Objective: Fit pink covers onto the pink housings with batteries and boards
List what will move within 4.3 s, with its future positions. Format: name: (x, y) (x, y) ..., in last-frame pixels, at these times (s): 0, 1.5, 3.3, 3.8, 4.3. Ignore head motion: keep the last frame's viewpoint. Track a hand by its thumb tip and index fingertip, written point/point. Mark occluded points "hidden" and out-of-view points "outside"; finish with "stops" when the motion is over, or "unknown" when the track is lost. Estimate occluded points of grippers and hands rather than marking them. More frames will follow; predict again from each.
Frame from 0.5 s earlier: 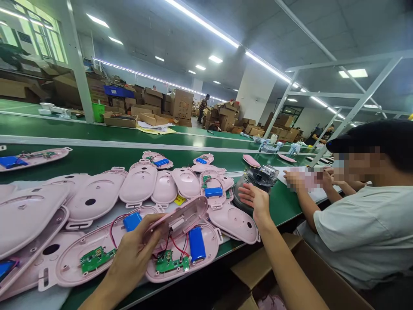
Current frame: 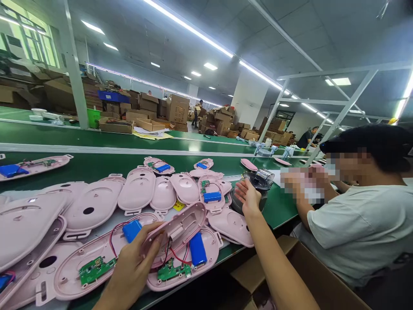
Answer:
pink cover with wires: (177, 229) (182, 219) (152, 163) stops
pink housing with battery and board: (204, 164) (204, 164) (204, 164) (198, 154) (191, 143)
pink housing with battery and board: (159, 165) (159, 165) (159, 165) (184, 164) (183, 141)
left hand: (162, 238)/(162, 226) (149, 243)/(160, 223) unknown
right hand: (246, 180)/(241, 183) (160, 252)/(160, 257) unknown

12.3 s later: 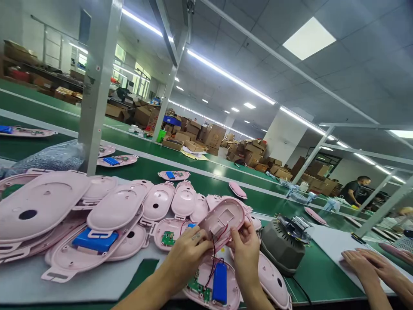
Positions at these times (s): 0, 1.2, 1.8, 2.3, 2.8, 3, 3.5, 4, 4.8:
pink cover with wires: (221, 223) (214, 245) (217, 243) (218, 249) (206, 252) (206, 253) (214, 243) (215, 241) (212, 237)
left hand: (205, 248)/(210, 253) (210, 240)/(209, 228) (207, 241)/(201, 230) (206, 249)/(206, 234) (204, 252)/(208, 237) (203, 253)/(206, 237) (206, 242)/(204, 232) (209, 240)/(205, 232) (201, 238)/(203, 229)
right hand: (232, 226)/(236, 224) (215, 239)/(207, 226) (315, 241)/(312, 244) (287, 239)/(288, 244) (206, 245)/(207, 245) (206, 244)/(211, 238) (241, 227)/(240, 223) (308, 239)/(304, 242) (204, 254)/(205, 263)

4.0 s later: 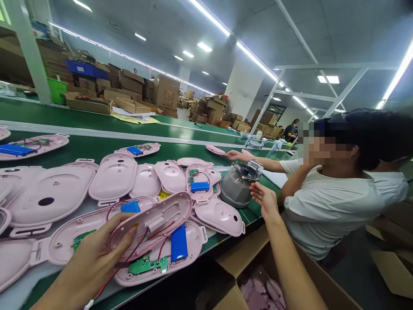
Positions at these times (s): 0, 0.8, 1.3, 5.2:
pink cover with wires: (152, 224) (140, 226) (138, 228) (213, 162)
left hand: (137, 229)/(138, 217) (123, 232)/(130, 218) (119, 260)/(129, 224) (115, 252)/(109, 245)
right hand: (254, 182)/(251, 185) (130, 250)/(137, 257) (131, 246)/(154, 240) (297, 277)/(297, 278)

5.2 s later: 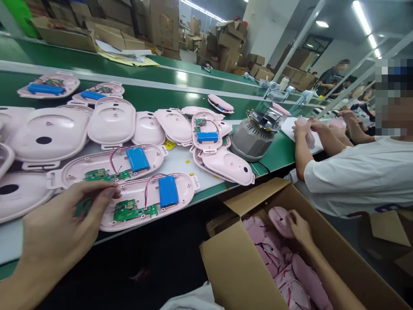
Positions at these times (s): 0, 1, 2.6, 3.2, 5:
pink cover with wires: (282, 221) (122, 194) (126, 187) (103, 204) hidden
left hand: (111, 188)/(107, 183) (107, 220)/(121, 216) (100, 191)/(102, 178) (96, 206)/(106, 177) unknown
right hand: (288, 215)/(287, 215) (129, 173)/(121, 169) (260, 139)/(260, 139) (101, 190)/(115, 189) (247, 132)/(247, 135)

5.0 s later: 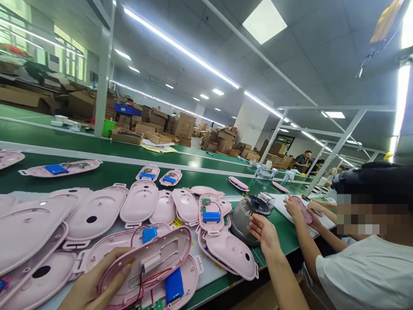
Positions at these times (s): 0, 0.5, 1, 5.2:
pink cover with wires: hidden (146, 271) (149, 265) (233, 191)
right hand: (254, 217)/(255, 219) (135, 298)/(137, 307) (129, 293)/(142, 295) outside

